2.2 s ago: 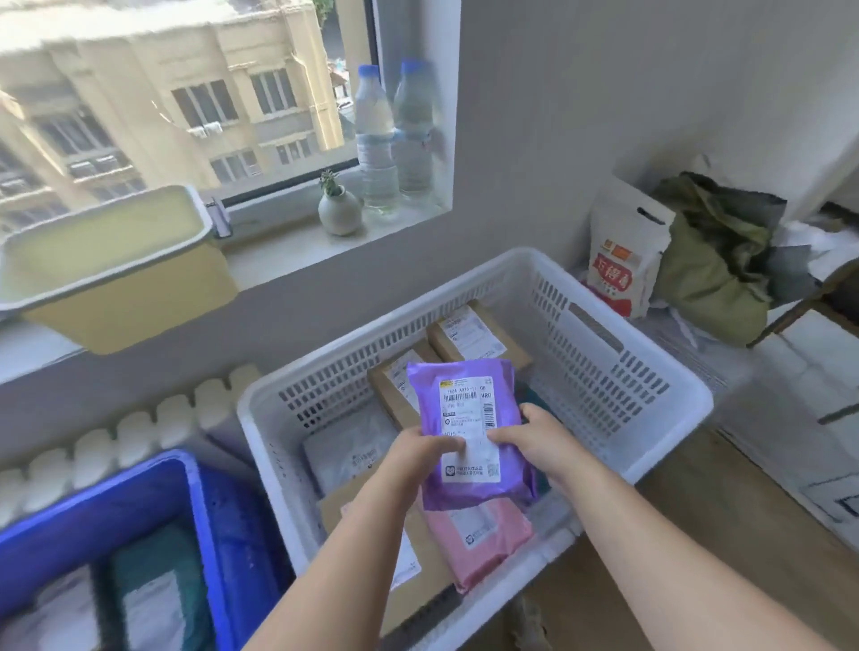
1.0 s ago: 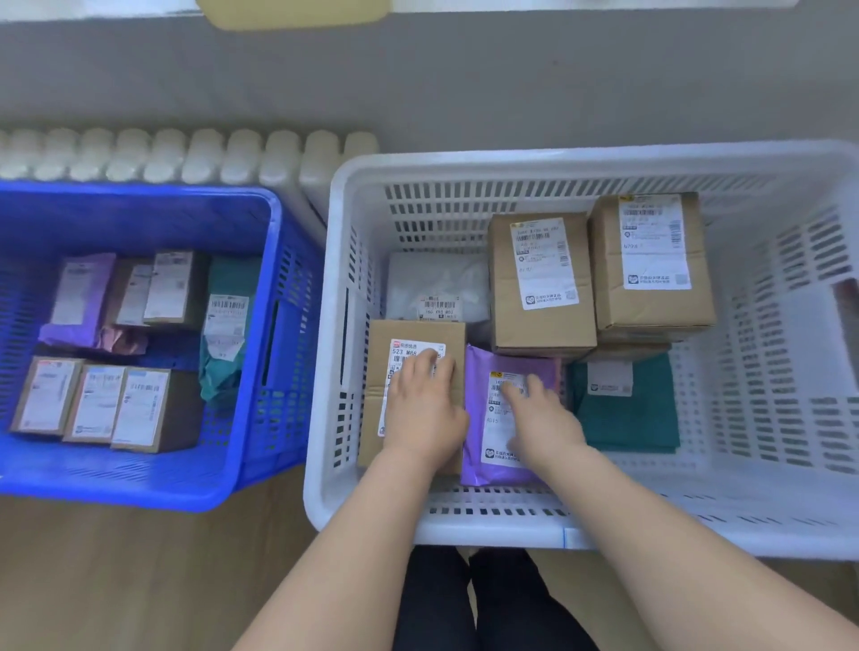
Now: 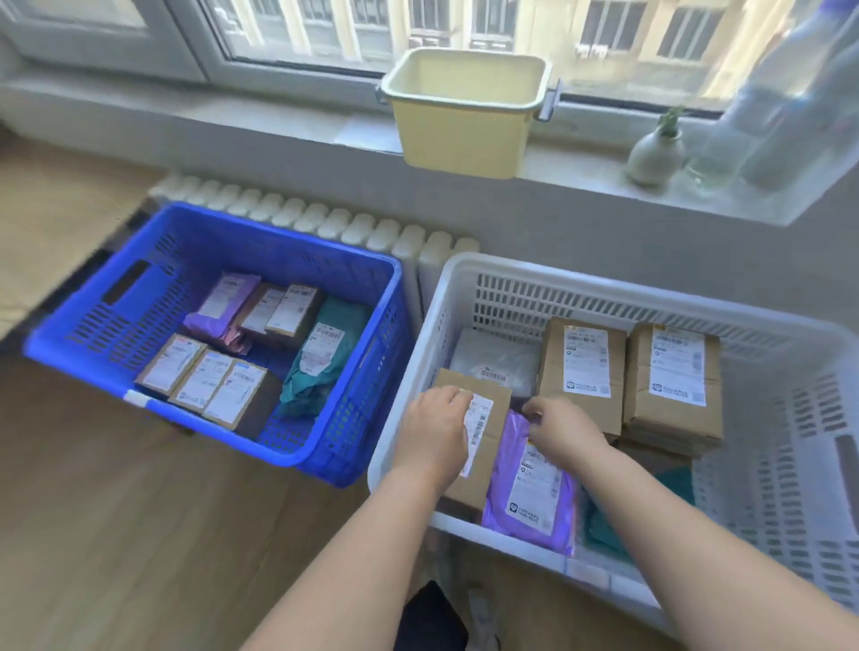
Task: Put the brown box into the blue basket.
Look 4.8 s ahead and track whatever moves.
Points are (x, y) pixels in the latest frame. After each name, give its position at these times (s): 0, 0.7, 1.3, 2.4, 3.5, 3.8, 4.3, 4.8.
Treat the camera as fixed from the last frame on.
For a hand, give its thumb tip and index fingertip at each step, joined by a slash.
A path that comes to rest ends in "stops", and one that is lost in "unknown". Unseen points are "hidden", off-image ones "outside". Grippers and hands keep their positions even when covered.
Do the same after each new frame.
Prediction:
left hand: (447, 432)/(466, 414) (77, 449)/(65, 406) outside outside outside outside outside outside
right hand: (540, 425)/(521, 417) (159, 384)/(146, 376) outside outside outside outside outside outside

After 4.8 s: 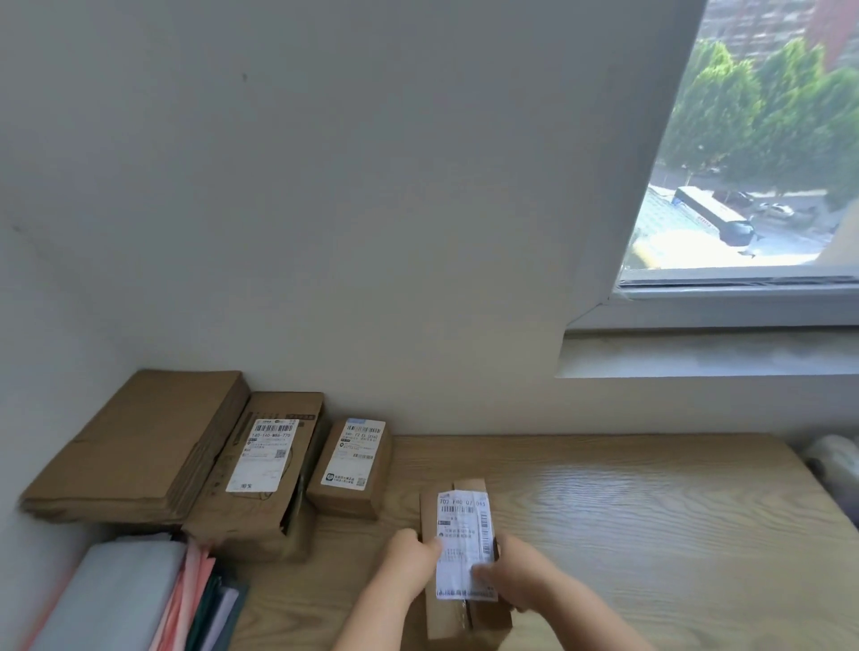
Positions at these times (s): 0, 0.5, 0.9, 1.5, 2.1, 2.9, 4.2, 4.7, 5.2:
narrow brown box with taped seam: (463, 557) (455, 526) (391, 492) (317, 477) (337, 453) (321, 466) outside outside outside
left hand: (439, 538)/(425, 543) (432, 511)/(414, 514) (337, 493)/(353, 498) (204, 504)/(259, 459) (229, 466)/(277, 424) (212, 483)/(271, 439) outside outside outside
right hand: (480, 568)/(474, 556) (477, 561)/(482, 522) (387, 528)/(408, 466) (282, 528)/(319, 458) (317, 509)/(340, 441) (291, 533)/(330, 455) outside outside outside

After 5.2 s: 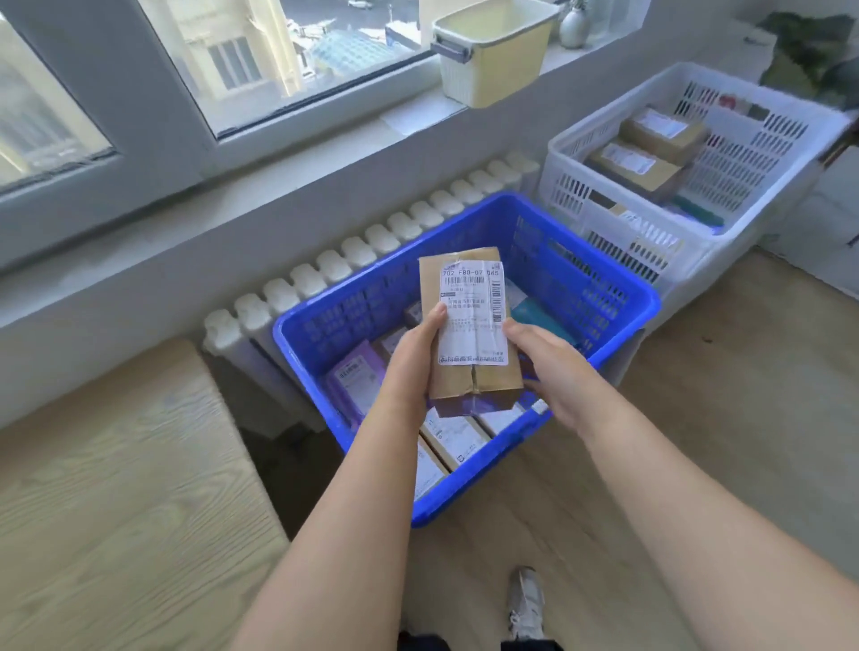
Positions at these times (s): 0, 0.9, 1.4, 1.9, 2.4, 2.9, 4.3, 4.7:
narrow brown box with taped seam: (470, 329) (414, 445) (403, 457) (402, 452) (416, 449) (416, 449) hidden hidden
left hand: (451, 315)/(472, 325) (391, 426)/(385, 439) (393, 464)/(377, 441) (407, 464)/(383, 438) (371, 441)/(361, 413) outside outside outside
right hand: (503, 321)/(487, 332) (440, 425)/(419, 425) (430, 446)/(413, 441) (426, 445)/(417, 433) (396, 394)/(386, 382) (141, 609)/(132, 576) outside outside

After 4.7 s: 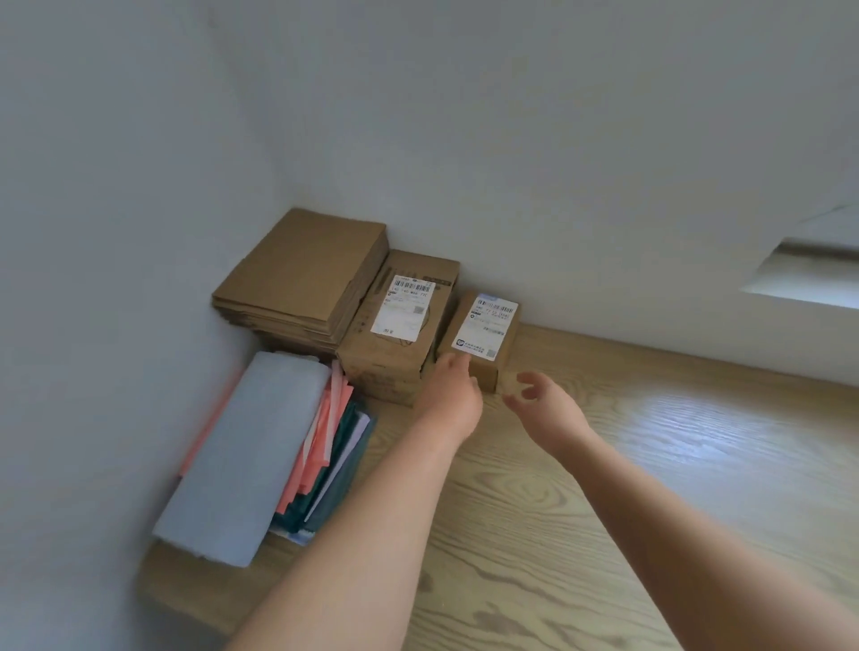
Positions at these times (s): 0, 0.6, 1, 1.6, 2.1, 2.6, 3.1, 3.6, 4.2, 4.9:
small brown box with blue-marked label: (481, 337) (487, 337) (512, 371) (533, 408) (541, 438) (815, 625) outside hidden outside outside
left hand: (472, 372)/(466, 348) (469, 350)/(462, 333) (497, 377)/(493, 371) (511, 418)/(503, 416) (512, 461)/(500, 414) (778, 637)/(758, 586) outside unknown
right hand: (505, 392)/(517, 374) (498, 353)/(505, 348) (536, 391)/(538, 380) (549, 446)/(562, 416) (553, 502)/(562, 434) outside/(806, 608) outside unknown

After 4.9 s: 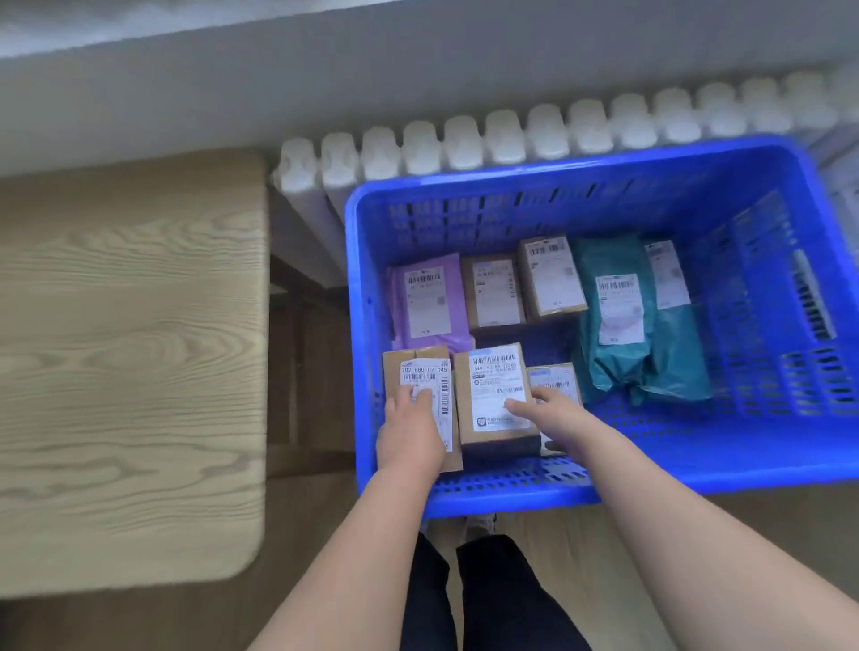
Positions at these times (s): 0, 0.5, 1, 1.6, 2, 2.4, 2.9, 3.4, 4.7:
small brown box with blue-marked label: (495, 397) (495, 417) (494, 419) (498, 425) stops
left hand: (421, 432)/(425, 387) (423, 436)/(430, 384) (438, 438)/(440, 398) (167, 416)/(170, 376) outside outside outside outside outside
right hand: (507, 402)/(514, 396) (522, 442)/(530, 427) (513, 421)/(520, 399) (191, 355)/(217, 324) outside outside outside outside outside

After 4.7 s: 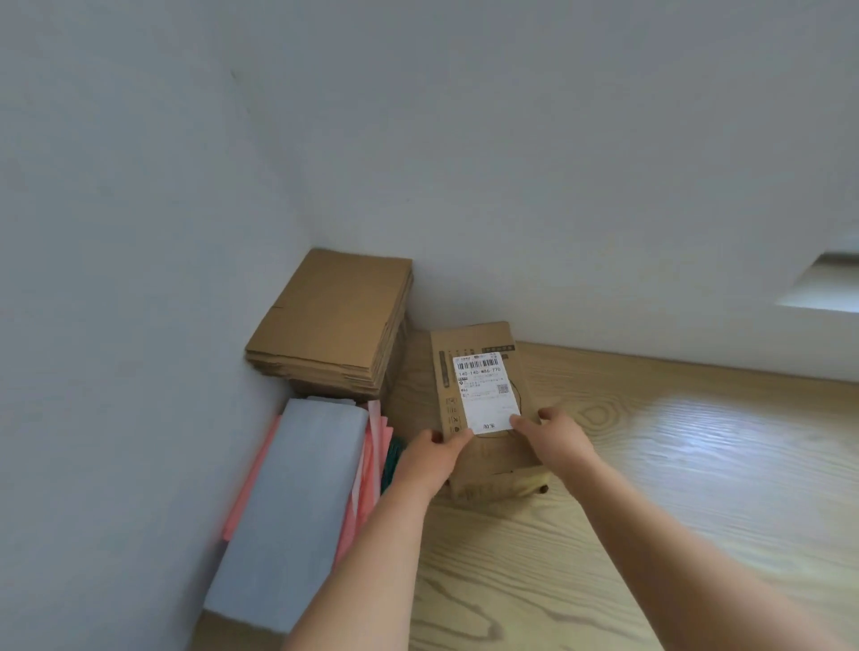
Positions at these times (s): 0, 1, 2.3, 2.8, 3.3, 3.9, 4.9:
large worn brown box with printing: (486, 407) (557, 439) outside hidden hidden outside outside
left hand: (474, 425)/(449, 434) (539, 498)/(519, 465) outside unknown
right hand: (512, 415)/(537, 409) (556, 479)/(584, 466) outside unknown

